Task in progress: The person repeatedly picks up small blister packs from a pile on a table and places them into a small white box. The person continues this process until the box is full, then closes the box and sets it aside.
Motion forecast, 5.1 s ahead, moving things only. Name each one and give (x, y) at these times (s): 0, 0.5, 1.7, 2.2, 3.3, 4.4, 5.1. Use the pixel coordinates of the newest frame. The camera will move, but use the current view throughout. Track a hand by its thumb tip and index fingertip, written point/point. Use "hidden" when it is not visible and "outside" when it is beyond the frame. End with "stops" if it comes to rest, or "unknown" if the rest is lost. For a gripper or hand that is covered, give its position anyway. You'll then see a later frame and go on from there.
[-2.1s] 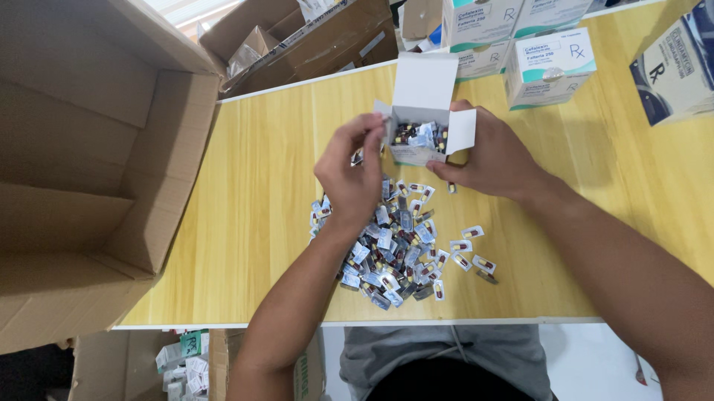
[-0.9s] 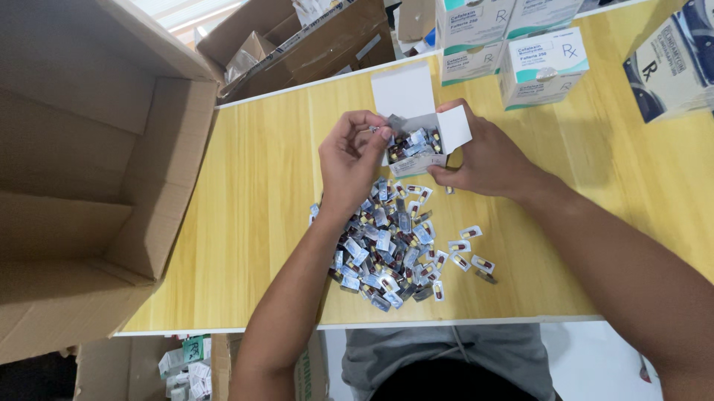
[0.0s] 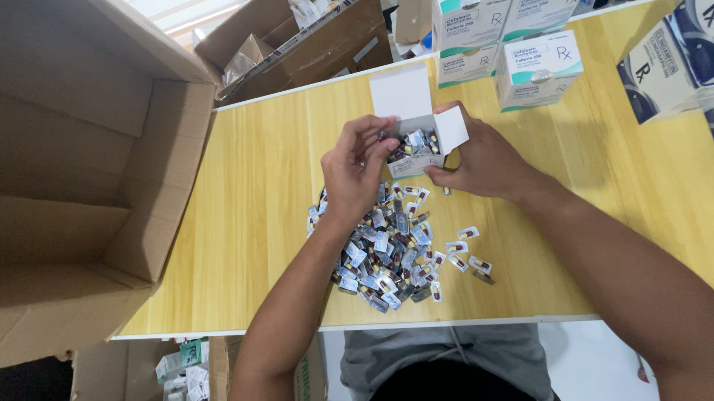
small white medicine box: (411, 140) (419, 132) (420, 131) (420, 130) (423, 122) stops
handful of capsule blister packs: hidden hidden hidden hidden (405, 173) (413, 197) (414, 181)
left hand: (390, 140)/(383, 121) (435, 216)/(427, 196) (442, 200)/(449, 187) (441, 201)/(438, 197) (421, 177)/(405, 174) (421, 208)/(427, 196) (416, 187)/(425, 176)
right hand: (428, 173)/(434, 114) (432, 162)/(446, 107) (435, 161)/(447, 107) (435, 161)/(449, 106) (433, 156)/(454, 100) stops

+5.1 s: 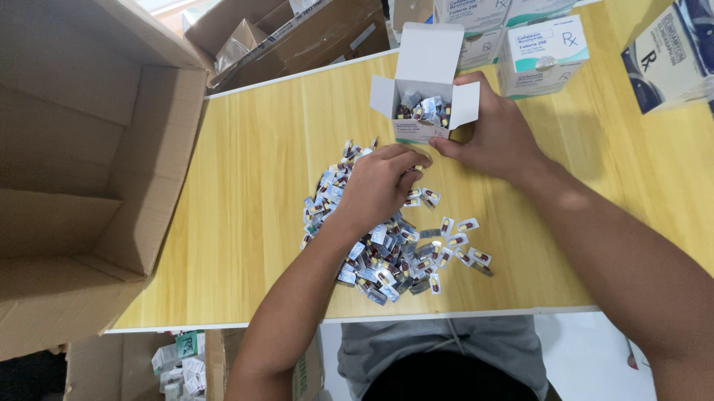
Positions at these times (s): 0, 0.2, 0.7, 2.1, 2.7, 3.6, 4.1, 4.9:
left hand: (418, 175)/(427, 163) (417, 172)/(422, 159) (418, 171)/(421, 159) (431, 188)/(417, 166) (426, 176)/(418, 169) (424, 172)/(420, 165) (425, 166)/(423, 161) (426, 172)/(426, 168)
right hand: (433, 143)/(456, 86) (433, 143)/(456, 87) (434, 143)/(454, 87) (433, 142)/(444, 92) (432, 143)/(445, 98) (432, 144)/(445, 87) (432, 144)/(446, 93) (432, 143)/(445, 87)

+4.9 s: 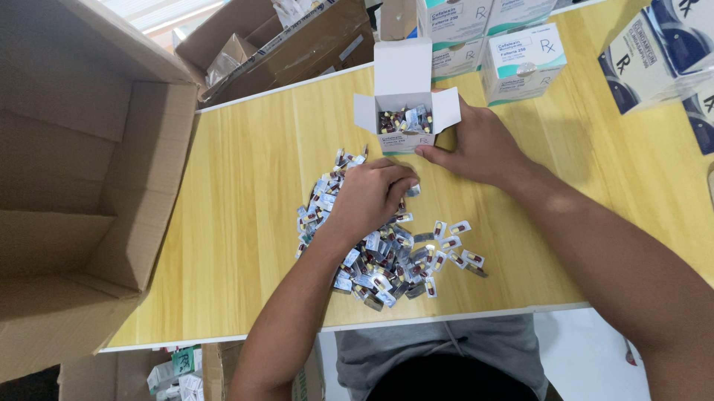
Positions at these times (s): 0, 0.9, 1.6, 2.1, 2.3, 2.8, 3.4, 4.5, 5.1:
handful of capsule blister packs: (408, 188) (404, 187) (396, 177) (388, 80) (395, 87) (381, 104) (384, 108) (383, 109) (379, 114)
left hand: (414, 180)/(414, 176) (410, 191)/(415, 180) (406, 184)/(404, 170) (399, 80)/(394, 60) (404, 88)/(399, 72) (390, 105)/(388, 92) (388, 109)/(389, 95) (389, 113)/(393, 100) (393, 120)/(389, 92)
right hand: (419, 152)/(429, 97) (419, 155)/(428, 98) (418, 154)/(427, 100) (420, 151)/(433, 94) (422, 153)/(436, 100) (418, 156)/(425, 112) (415, 155)/(423, 105) stops

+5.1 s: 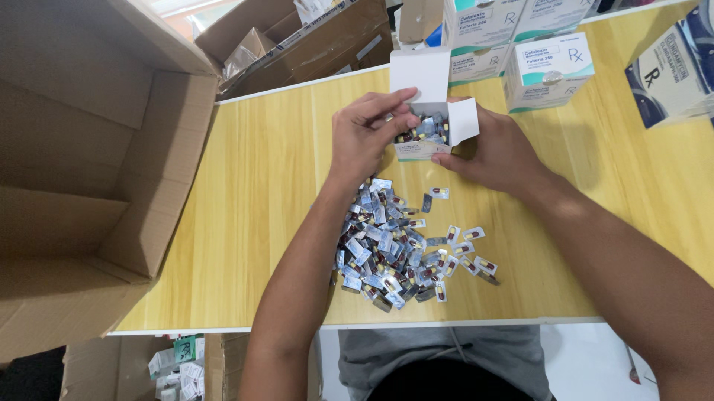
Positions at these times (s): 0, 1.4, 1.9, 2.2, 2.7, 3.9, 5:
capsule blister pack: (440, 193) (430, 115) hidden hidden hidden hidden hidden
few capsule blister packs: hidden hidden hidden (418, 222) (429, 178) (409, 92) hidden
left hand: (413, 122)/(411, 94) (425, 121)/(432, 109) (435, 115)/(446, 90) (417, 239)/(425, 206) (424, 188)/(427, 175) (418, 95)/(412, 82) (416, 204)/(424, 185)

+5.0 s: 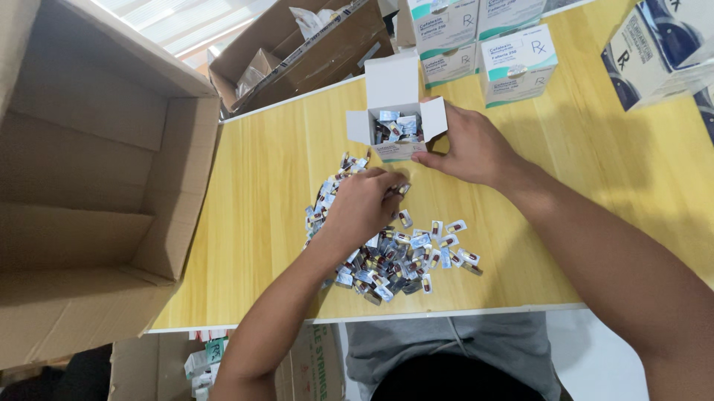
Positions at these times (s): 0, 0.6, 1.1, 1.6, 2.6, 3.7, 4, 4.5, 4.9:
few capsule blister packs: (399, 189) (406, 177) (415, 171) (443, 198) (382, 111) hidden hidden hidden hidden
left hand: (396, 201)/(403, 182) (406, 187)/(409, 172) (412, 173)/(418, 169) (444, 209)/(453, 187) (383, 106)/(381, 79) (378, 133)/(378, 124) (384, 138)/(383, 125) (384, 140)/(383, 127) (381, 141)/(380, 132)
right hand: (416, 158)/(422, 106) (417, 158)/(423, 105) (417, 156)/(423, 105) (416, 154)/(422, 102) (414, 154)/(421, 109) (422, 154)/(427, 102) (417, 166)/(421, 123) (416, 166)/(419, 124) (417, 161)/(416, 117)

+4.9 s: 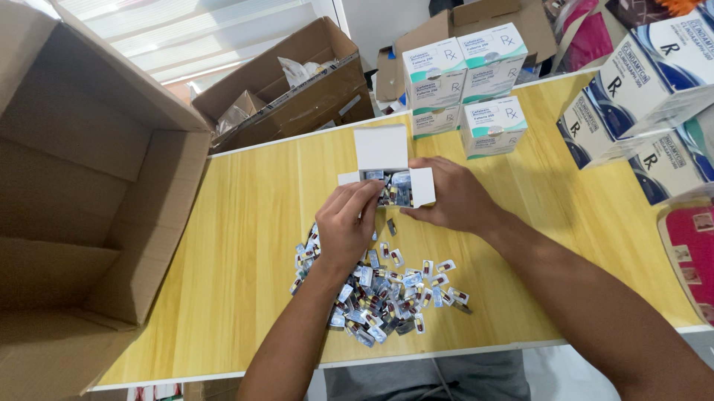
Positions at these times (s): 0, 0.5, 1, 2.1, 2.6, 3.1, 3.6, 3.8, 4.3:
capsule blister pack: hidden hidden hidden hidden hidden hidden (400, 224) (393, 188) hidden
left hand: (377, 193)/(378, 184) (373, 190)/(373, 181) (364, 187)/(363, 180) (361, 117)/(353, 105) (383, 172)/(380, 160) (390, 205)/(397, 197) (395, 231)/(402, 223) (393, 196)/(394, 187) (371, 244)/(376, 234)

